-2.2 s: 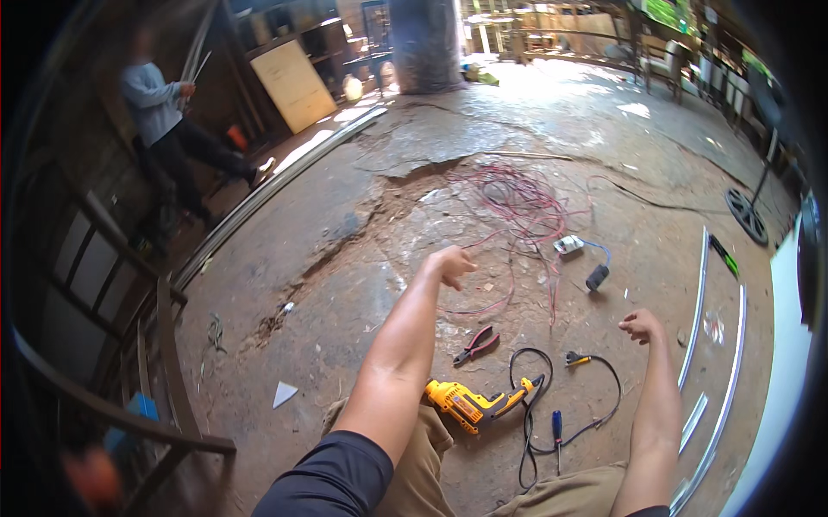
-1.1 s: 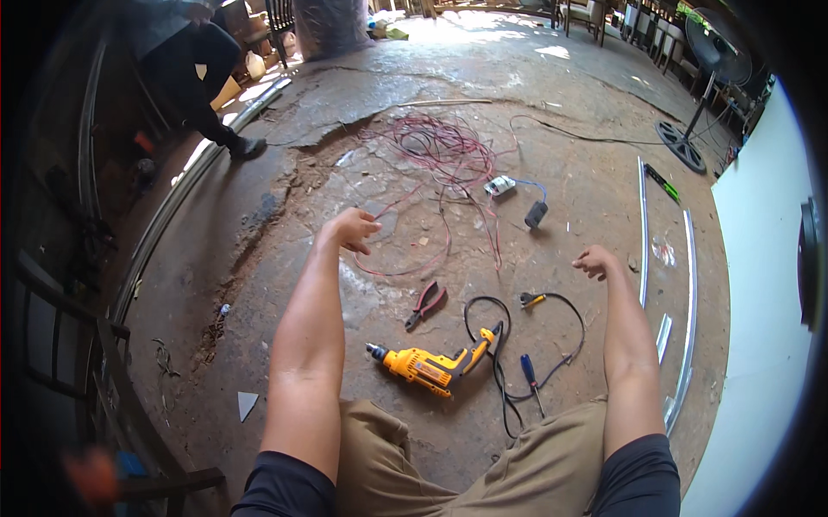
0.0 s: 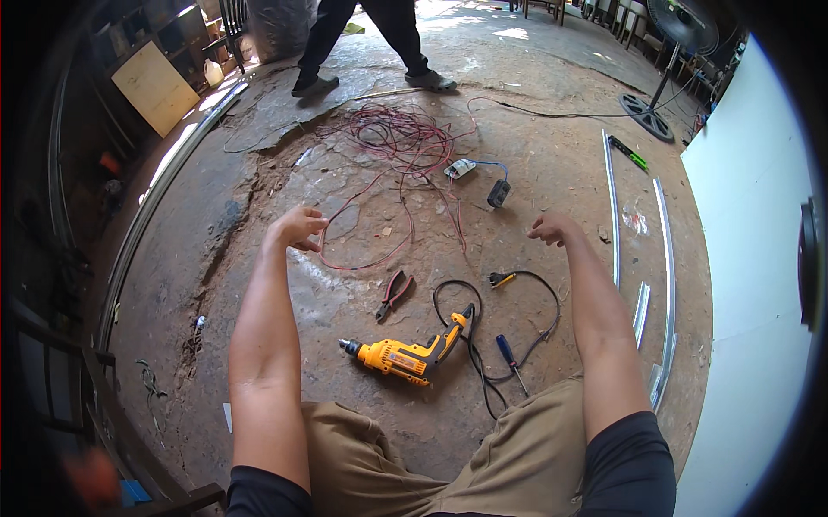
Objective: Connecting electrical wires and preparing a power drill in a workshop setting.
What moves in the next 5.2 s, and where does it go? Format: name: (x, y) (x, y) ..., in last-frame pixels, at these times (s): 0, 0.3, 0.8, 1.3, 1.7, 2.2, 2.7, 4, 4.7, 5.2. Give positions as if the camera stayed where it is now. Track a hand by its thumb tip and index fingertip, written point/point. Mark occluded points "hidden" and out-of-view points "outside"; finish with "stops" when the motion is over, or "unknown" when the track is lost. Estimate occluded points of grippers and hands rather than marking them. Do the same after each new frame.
black plug of the drill cord: (497, 278) (497, 278) (497, 278) (497, 278) (504, 271) (546, 241) (560, 245) (553, 247) (524, 269) (512, 270)
white power socket block: (459, 168) (459, 168) (459, 168) (459, 168) (459, 168) (459, 168) (473, 165) (475, 209) (484, 265) (494, 262)
black socket box with blue wire: (498, 193) (498, 193) (498, 193) (498, 193) (498, 193) (498, 193) (498, 193) (507, 260) (549, 272) (546, 281)
left hand: (327, 221)/(320, 216) (324, 223)/(316, 218) (322, 226)/(315, 220) (333, 221)/(327, 222) (365, 231)/(358, 222) (482, 260)/(479, 239) (476, 187)/(472, 169) (477, 204)/(479, 215) (485, 254)/(486, 275) (501, 256)/(494, 281)
right hand: (527, 235)/(536, 238) (523, 235)/(531, 235) (521, 239)/(532, 239) (527, 237)/(531, 225) (516, 291)/(513, 280) (518, 262)/(526, 252) (538, 268)/(545, 256) (538, 264)/(545, 251) (502, 285)/(505, 272) (502, 279)/(505, 270)

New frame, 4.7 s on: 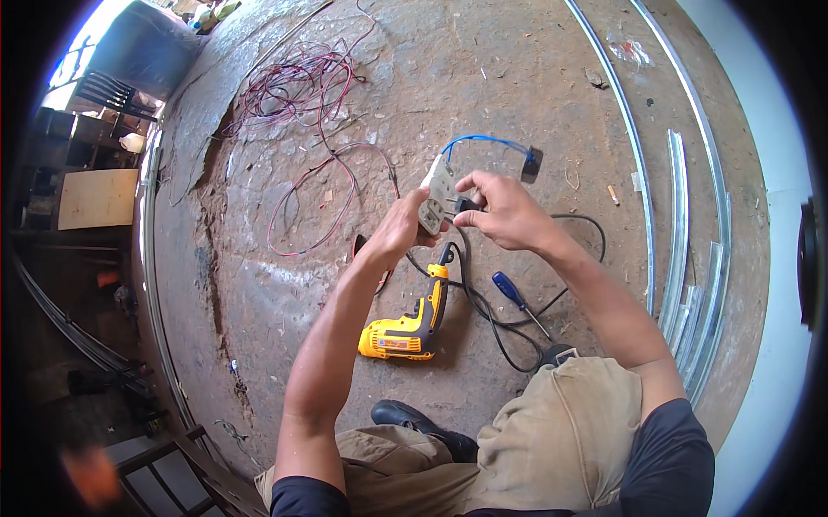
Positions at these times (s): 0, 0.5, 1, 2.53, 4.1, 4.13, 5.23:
yellow power drill: (401, 339) (401, 339) (401, 339) (393, 341) (327, 353) (325, 351) (315, 353)
black plug of the drill cord: (466, 206) (453, 214) (455, 215) (450, 164) stops
white power socket block: (437, 194) (445, 187) (448, 191) (454, 149) stops
black socket box with blue wire: (532, 164) (532, 179) (531, 194) (510, 181) stops
left hand: (422, 188)/(441, 209) (438, 186)/(450, 218) (433, 171)/(456, 199) (375, 368)/(397, 364) (293, 362)/(318, 328) (293, 361)/(318, 327) (285, 371)/(306, 328)
right hand: (457, 226)/(458, 203) (453, 217)/(452, 203) (457, 227)/(454, 209) (438, 321)/(415, 313) (380, 340)/(369, 328) (382, 340)/(371, 328) (376, 344)/(362, 331)

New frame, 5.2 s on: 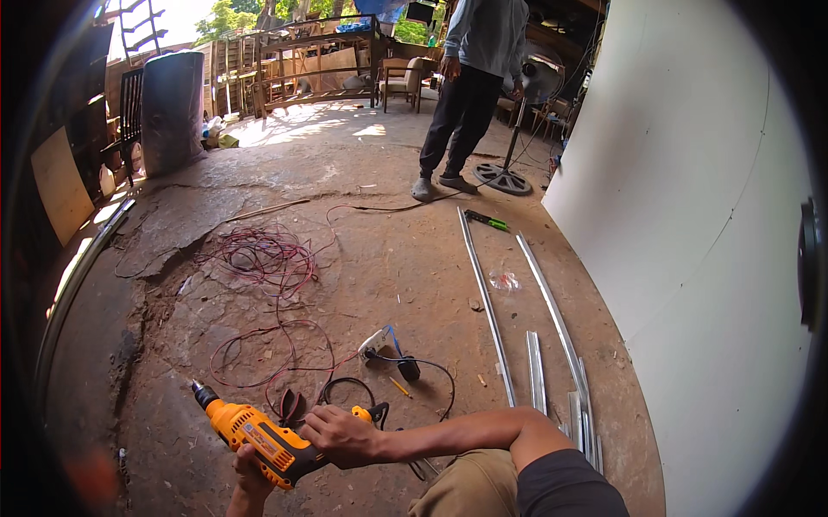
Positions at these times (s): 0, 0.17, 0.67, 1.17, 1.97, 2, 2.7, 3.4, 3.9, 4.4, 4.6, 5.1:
left hand: (247, 444)/(265, 423) (247, 442)/(263, 423) (243, 445)/(257, 417) (245, 447)/(258, 418) (249, 456)/(253, 421) (250, 457)/(253, 422) (250, 458)/(251, 420) (250, 455)/(257, 420) (262, 453)/(271, 422) (259, 456)/(268, 426) (258, 456)/(268, 429) (231, 458)/(256, 429)
right hand: (319, 445)/(312, 432) (320, 445)/(314, 433) (318, 450)/(305, 429) (318, 442)/(312, 429) (320, 448)/(306, 432) (321, 448)/(306, 433) (320, 447)/(309, 431) (323, 444)/(318, 433) (332, 437)/(318, 427) (333, 446)/(314, 432) (331, 448)/(312, 433) (331, 469)/(304, 444)

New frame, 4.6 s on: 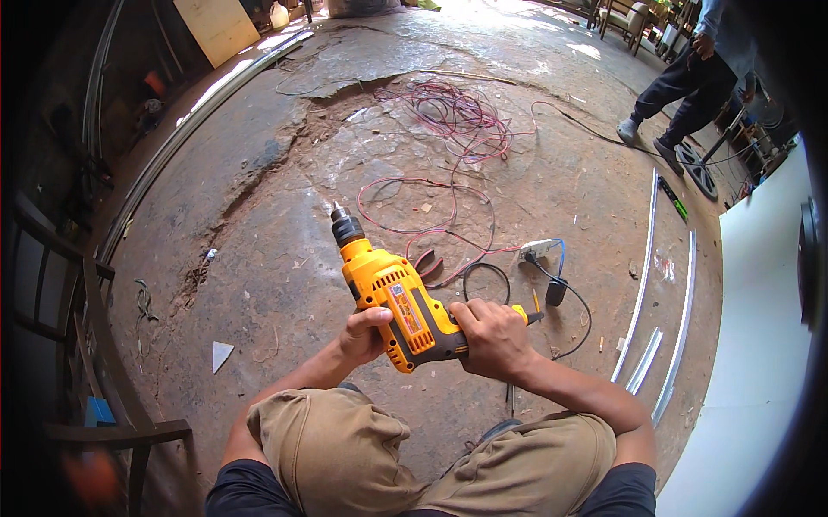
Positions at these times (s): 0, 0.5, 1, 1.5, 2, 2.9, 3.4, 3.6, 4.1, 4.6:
yellow power drill: (401, 309) (392, 308) (397, 306) (393, 307) (390, 307) (388, 311) (388, 311) (387, 312) (389, 309) (422, 252)
left hand: (390, 313)/(413, 285) (355, 301)/(397, 280) (373, 311)/(411, 284) (371, 315)/(410, 287) (369, 316)/(406, 282) (371, 325)/(406, 284) (369, 326)/(402, 282) (361, 313)/(401, 281) (359, 305)/(402, 278) (409, 219)/(467, 204)
right hand: (464, 335)/(459, 312) (448, 355)/(439, 318) (453, 344)/(456, 319) (453, 343)/(452, 316) (449, 339)/(450, 311) (456, 351)/(442, 317) (447, 348)/(436, 317) (448, 349)/(435, 316) (452, 351)/(443, 318) (466, 341)/(485, 281)

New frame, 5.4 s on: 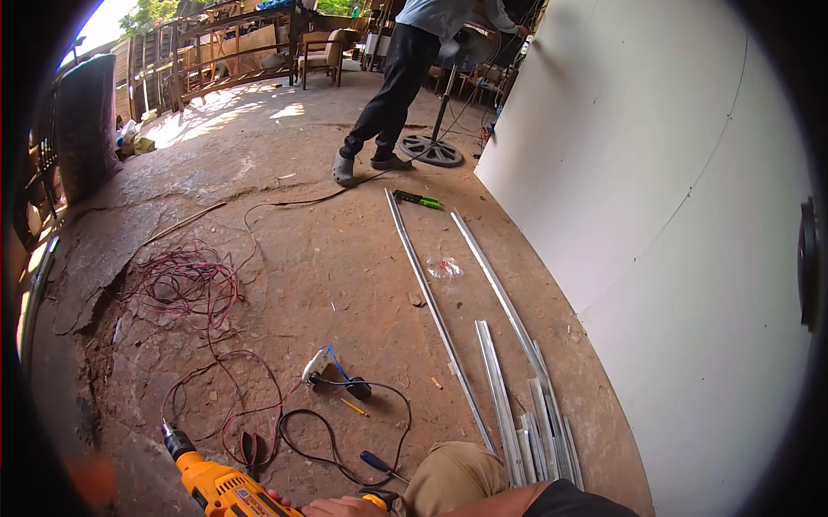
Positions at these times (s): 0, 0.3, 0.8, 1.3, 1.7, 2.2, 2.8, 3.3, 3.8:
yellow power drill: (239, 499) (234, 508) outside outside outside outside outside outside outside
left hand: (233, 507)/(261, 464) outside/(251, 485) outside/(234, 506) outside/(230, 501) outside/(223, 506) outside/(231, 514) outside/(223, 506) outside outside/(222, 509)
right hand: outside/(308, 514) outside outside outside outside outside outside outside unknown

